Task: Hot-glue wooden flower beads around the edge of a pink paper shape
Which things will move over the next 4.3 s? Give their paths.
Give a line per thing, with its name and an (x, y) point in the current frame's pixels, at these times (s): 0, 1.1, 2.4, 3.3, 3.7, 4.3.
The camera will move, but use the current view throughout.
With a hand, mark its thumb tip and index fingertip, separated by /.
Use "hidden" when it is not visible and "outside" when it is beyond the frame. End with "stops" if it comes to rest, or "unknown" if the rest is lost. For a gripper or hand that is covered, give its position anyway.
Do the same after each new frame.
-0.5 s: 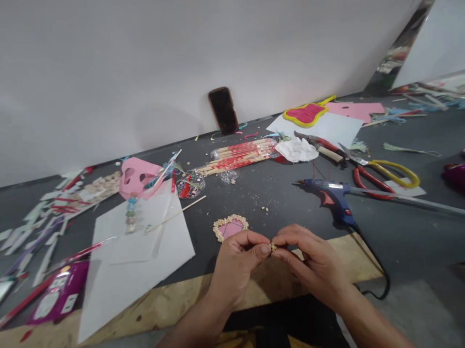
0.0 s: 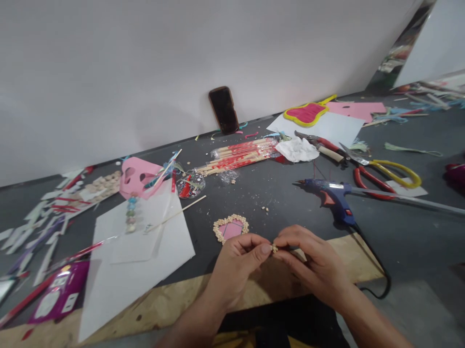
left hand: (273, 244)/(271, 248) (277, 252)/(274, 257) (269, 253)/(275, 247) (277, 251)/(278, 257) (278, 251)/(279, 259) (276, 252)/(275, 259)

